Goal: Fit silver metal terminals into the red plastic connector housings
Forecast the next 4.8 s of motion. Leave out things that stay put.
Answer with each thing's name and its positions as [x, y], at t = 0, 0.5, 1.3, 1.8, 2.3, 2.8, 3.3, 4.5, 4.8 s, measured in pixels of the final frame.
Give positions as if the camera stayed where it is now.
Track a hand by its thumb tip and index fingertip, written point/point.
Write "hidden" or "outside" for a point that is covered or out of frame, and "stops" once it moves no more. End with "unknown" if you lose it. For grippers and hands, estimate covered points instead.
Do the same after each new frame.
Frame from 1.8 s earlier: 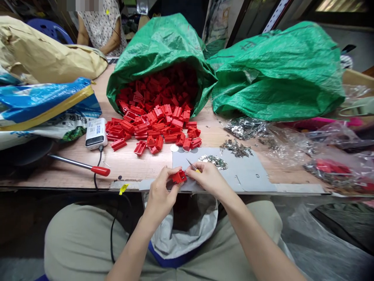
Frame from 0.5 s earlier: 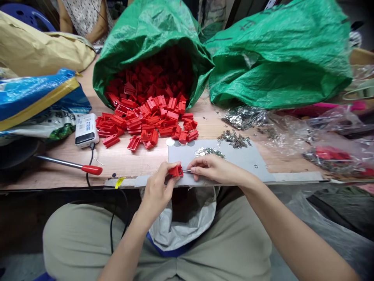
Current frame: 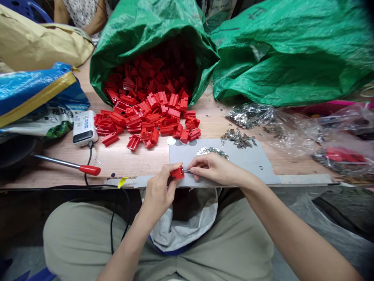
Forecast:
red plastic connector housing: [178, 173] [177, 172] [178, 173] [178, 174] [168, 170] [177, 181] [181, 183] [191, 180] [176, 186]
small yellow-handled screwdriver: [192, 170] [198, 168] [191, 170] [193, 170] [199, 172] [195, 192] [196, 187] [209, 196] [217, 189]
left hand: [177, 178]/[182, 165] [178, 178]/[181, 166] [176, 179]/[182, 165] [177, 179]/[182, 166] [169, 169]/[169, 164] [171, 177]/[178, 174] [174, 179]/[181, 179] [193, 198]/[186, 166] [183, 190]/[181, 178]
right hand: [190, 171]/[189, 175] [195, 171]/[193, 170] [193, 171]/[192, 174] [193, 172]/[193, 174] [198, 177]/[190, 170] [194, 193]/[181, 174] [195, 182]/[184, 170] [188, 192]/[191, 193] [210, 183]/[200, 182]

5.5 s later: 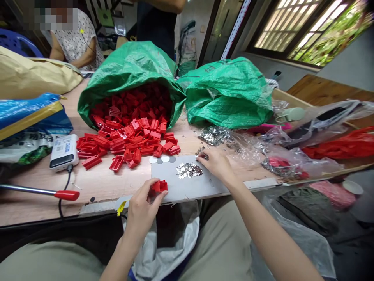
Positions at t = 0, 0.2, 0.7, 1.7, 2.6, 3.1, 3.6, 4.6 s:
red plastic connector housing: [159, 187] [158, 187] [158, 188] [157, 193] [172, 219] [157, 192] [155, 187] hidden
small yellow-handled screwdriver: [203, 155] [201, 155] [179, 176] [179, 182] [190, 206] [188, 174] [177, 163] [177, 162]
left hand: [164, 191]/[159, 182] [163, 191]/[158, 184] [163, 192]/[158, 186] [161, 197]/[156, 190] [173, 224]/[176, 218] [163, 197]/[159, 186] [159, 191]/[155, 178] [179, 202]/[180, 183]
right hand: [199, 158]/[200, 159] [200, 157]/[200, 158] [166, 183]/[169, 179] [163, 186]/[166, 193] [175, 212]/[171, 212] [179, 176]/[179, 178] [178, 164]/[178, 166] [178, 164]/[178, 166]

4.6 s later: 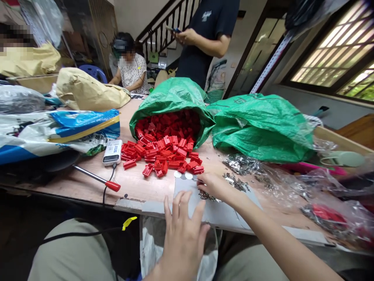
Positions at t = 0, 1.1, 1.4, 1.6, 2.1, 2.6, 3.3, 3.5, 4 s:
small yellow-handled screwdriver: [200, 183] [267, 254] [256, 261] [249, 266] [233, 276] outside outside outside outside
white woven sack: [175, 251] [175, 258] [176, 259] [177, 260] [173, 262] [174, 262] [173, 262] [173, 261] [168, 257]
left hand: [203, 222]/[206, 203] [170, 270]/[166, 263] [164, 266]/[165, 267] [162, 268]/[164, 268] [156, 268]/[155, 270] [160, 265]/[159, 269] [159, 266]/[159, 268] [159, 262]/[157, 264] [153, 256]/[144, 260]
right hand: [202, 185]/[201, 187] [254, 251]/[243, 236] outside/[199, 253] outside/[211, 264] outside outside outside outside/[213, 279] outside

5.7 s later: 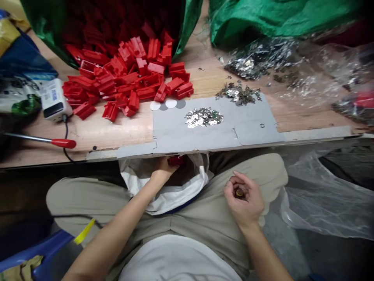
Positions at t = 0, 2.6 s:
left hand: [177, 164]/[176, 157] [176, 155]/[174, 155]
right hand: [228, 181]/[234, 171] [225, 179]/[226, 170]

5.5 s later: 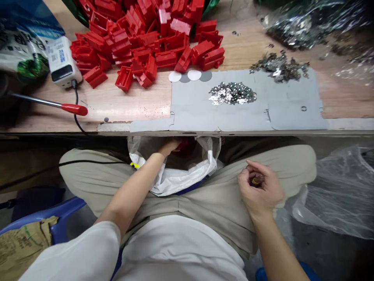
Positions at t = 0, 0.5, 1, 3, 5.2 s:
left hand: [184, 139]/[184, 141] [190, 146]/[188, 146] [188, 149]/[186, 144] [190, 141]/[190, 140] [183, 135]/[185, 138]

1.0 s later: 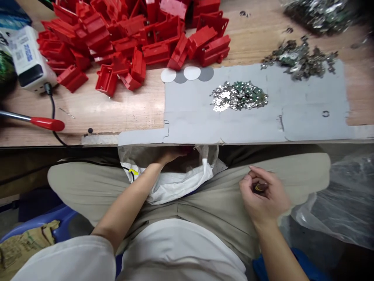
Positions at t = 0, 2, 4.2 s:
left hand: [187, 151]/[185, 145] [189, 142]/[188, 142] [182, 136]/[184, 139]

